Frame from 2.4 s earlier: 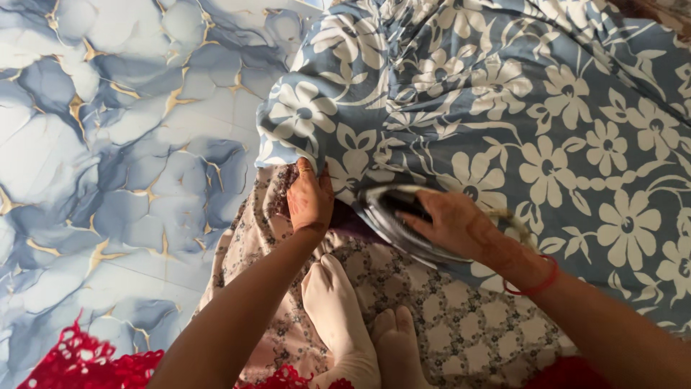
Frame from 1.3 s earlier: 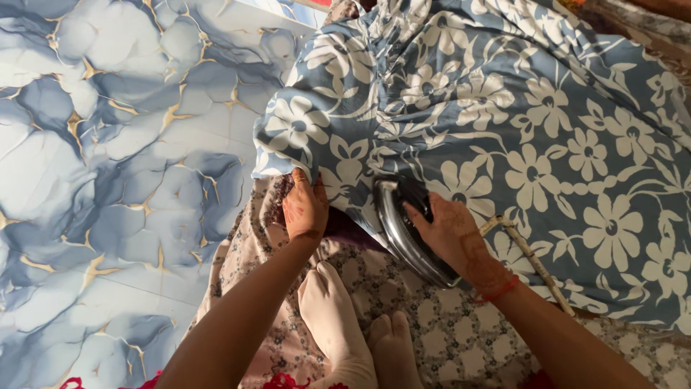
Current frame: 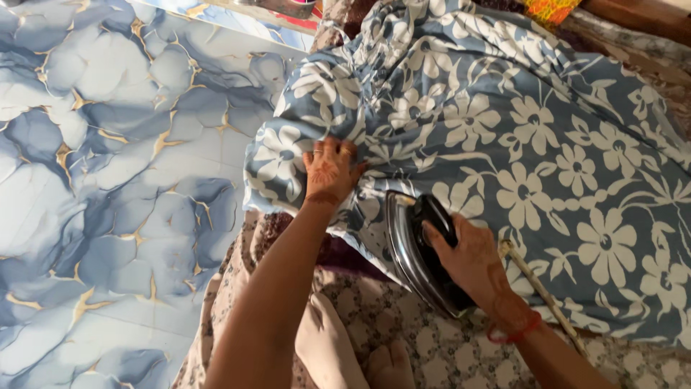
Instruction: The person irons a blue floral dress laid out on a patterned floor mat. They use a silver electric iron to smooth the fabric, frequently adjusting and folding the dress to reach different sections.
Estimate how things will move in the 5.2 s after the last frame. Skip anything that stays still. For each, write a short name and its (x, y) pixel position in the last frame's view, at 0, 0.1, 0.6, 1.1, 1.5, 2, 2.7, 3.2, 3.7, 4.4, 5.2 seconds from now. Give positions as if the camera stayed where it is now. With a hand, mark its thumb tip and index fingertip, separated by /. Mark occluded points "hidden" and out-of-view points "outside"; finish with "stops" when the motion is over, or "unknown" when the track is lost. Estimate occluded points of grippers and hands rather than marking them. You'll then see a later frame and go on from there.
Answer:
silver electric iron with black handle: (428, 253) (423, 251) (404, 231) (398, 204) (406, 204) (405, 205) (456, 225) (482, 197) (453, 270) (468, 262) (473, 201)
cream wrapped power cord: (540, 290) (536, 286) (521, 260) (515, 266) (520, 263) (516, 255) (532, 230) (555, 200) (542, 251) (553, 247) (578, 333)
left hand: (364, 162)/(348, 145) (360, 161)/(351, 151) (352, 151)/(342, 147) (349, 151)/(341, 150) (347, 150)/(340, 147) (347, 149)/(338, 143) (360, 156)/(344, 148) (357, 155)/(341, 150) (362, 189)/(358, 169) (361, 192)/(362, 174) (356, 196)/(356, 172)
right hand: (426, 230)/(447, 236) (420, 235)/(438, 235) (402, 204)/(415, 202) (389, 172)/(406, 188) (403, 169)/(416, 182) (402, 172)/(420, 187) (451, 194)/(461, 208) (480, 165)/(491, 179) (452, 263)/(454, 251) (465, 265)/(460, 257) (458, 183)/(470, 180)

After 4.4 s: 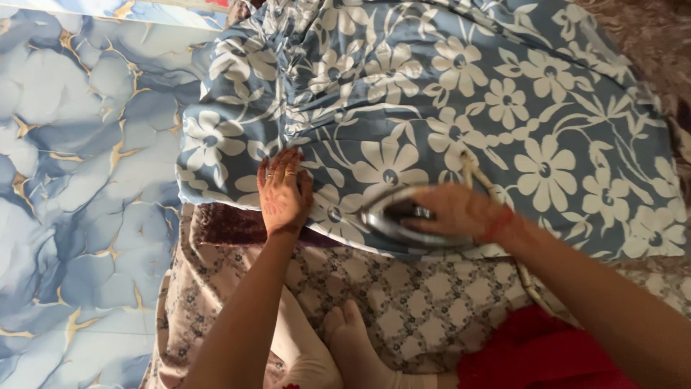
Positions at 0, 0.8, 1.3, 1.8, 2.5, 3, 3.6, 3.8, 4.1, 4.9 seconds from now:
silver electric iron with black handle: (416, 219) (412, 160) (423, 256) (483, 140) (450, 201) (450, 201) (449, 199) (436, 195) (489, 163) (528, 159)
cream wrapped power cord: (488, 189) (522, 265) (506, 225) (516, 247) (528, 261) (610, 199) outside (674, 177) (666, 180) (679, 196)
left hand: (303, 172)/(301, 154) (300, 177)/(295, 154) (311, 186)/(310, 159) (351, 176)/(341, 151) (345, 184)/(342, 164) (344, 186)/(338, 174) (345, 183)/(335, 167) (345, 181)/(336, 167) (351, 184)/(344, 171) (526, 272)/(533, 266)
right hand: (411, 223)/(408, 216) (393, 145)/(407, 140) (418, 258)/(424, 248) (478, 104)/(488, 115) (544, 225)/(555, 213) outside (474, 176)/(490, 161) (434, 166)/(454, 173) (491, 137)/(508, 142) (533, 132)/(546, 140)

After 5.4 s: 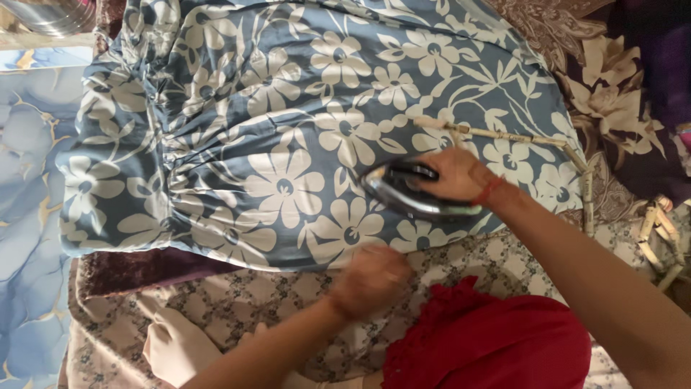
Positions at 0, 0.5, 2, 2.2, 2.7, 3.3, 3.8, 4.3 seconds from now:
silver electric iron with black handle: (419, 190) (394, 189) (440, 125) (428, 153) (424, 178) (466, 152) stops
cream wrapped power cord: (540, 140) (525, 140) (548, 136) (549, 139) (561, 145) (561, 151) (576, 176) (643, 166)
left hand: (397, 263)/(400, 260) (300, 204)/(302, 178) (291, 196)/(289, 173) (293, 197)/(291, 174) (292, 200)/(291, 176) (294, 195)/(294, 173) (335, 177)/(338, 160) (398, 172)/(384, 141)
right hand: (413, 183)/(409, 174) (386, 183)/(385, 175) (430, 101)/(442, 98) (416, 132)/(433, 132) (423, 151)/(435, 151) (569, 166)/(587, 150) (596, 187)/(616, 192) (633, 164)/(654, 164)

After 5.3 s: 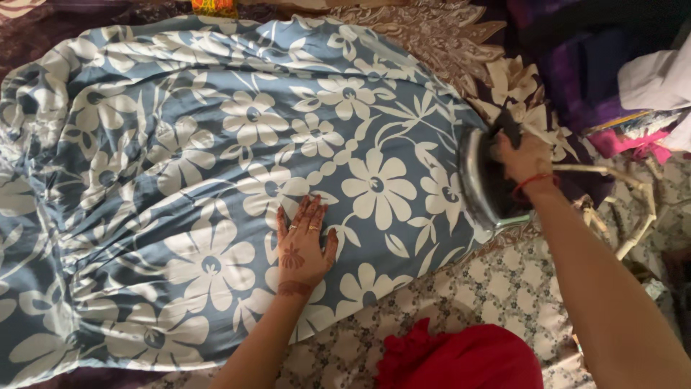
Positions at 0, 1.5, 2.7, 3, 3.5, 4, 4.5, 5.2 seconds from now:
silver electric iron with black handle: (494, 178) (506, 191) (494, 164) (452, 217) (462, 136) (408, 206) (413, 149) (427, 186)
cream wrapped power cord: (615, 175) (622, 183) (591, 178) (576, 175) (557, 163) (547, 168) (539, 163) (533, 167)
left hand: (330, 229)/(324, 206) (326, 221)/(321, 210) (323, 225)/(318, 214) (316, 227)/(312, 214) (315, 225)/(312, 211) (313, 229)/(312, 217) (311, 227)/(310, 215) (286, 234)/(288, 219)
right hand: (496, 138)/(511, 148) (514, 155)/(524, 173) (501, 125)/(505, 149) (450, 184)/(463, 190) (461, 104)/(473, 116) (396, 184)/(405, 185) (405, 121)/(421, 124) (417, 159)/(430, 168)

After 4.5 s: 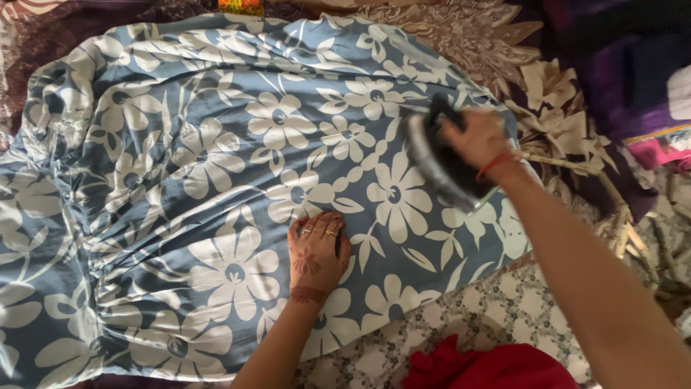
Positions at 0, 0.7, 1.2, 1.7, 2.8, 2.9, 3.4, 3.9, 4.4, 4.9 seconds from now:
silver electric iron with black handle: (449, 155) (462, 194) (378, 160) (339, 240) (170, 280) (161, 289) (142, 280) (184, 243) (216, 217) (269, 204)
cream wrapped power cord: (588, 175) (581, 179) (520, 160) (471, 171) (318, 267) (316, 272) (315, 275) (333, 262) (347, 253) (337, 208)
left hand: (343, 234)/(342, 221) (316, 239)/(317, 224) (238, 238)/(216, 212) (127, 277)/(105, 264) (67, 263)/(59, 264) (69, 262)/(61, 264) (63, 262)/(59, 266) stops
right hand: (442, 125)/(457, 129) (452, 165)/(464, 174) (363, 130)/(380, 140) (319, 221)/(344, 213) (135, 254)/(173, 251) (129, 264)/(166, 261) (107, 242)/(148, 239) (152, 203)/(187, 202) (189, 181)/(223, 181) (246, 165)/(277, 167)

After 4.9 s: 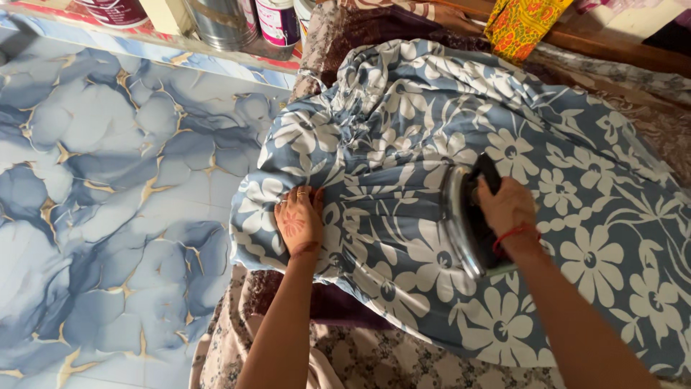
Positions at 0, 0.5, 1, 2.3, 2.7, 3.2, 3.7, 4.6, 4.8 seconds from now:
silver electric iron with black handle: (475, 216) (384, 246) (423, 217) (411, 247) (476, 216) (501, 217) (492, 229) (491, 244) (491, 244)
cream wrapped power cord: (546, 246) (544, 292) (550, 298) (559, 302) (543, 232) (569, 214) outside (644, 283) (670, 280)
left hand: (319, 191)/(309, 190) (318, 190)/(308, 190) (320, 192)/(310, 192) (345, 209)/(351, 179) (352, 209)/(355, 178) (408, 232)/(392, 200) (401, 234)/(388, 204) (394, 231)/(383, 201) (395, 230)/(384, 201)
right hand: (477, 178)/(495, 190) (380, 213)/(398, 220) (422, 176)/(439, 187) (406, 214)/(423, 221) (477, 182)/(495, 191) (506, 179)/(516, 198) (497, 193)/(515, 206) (651, 303)/(652, 303) outside

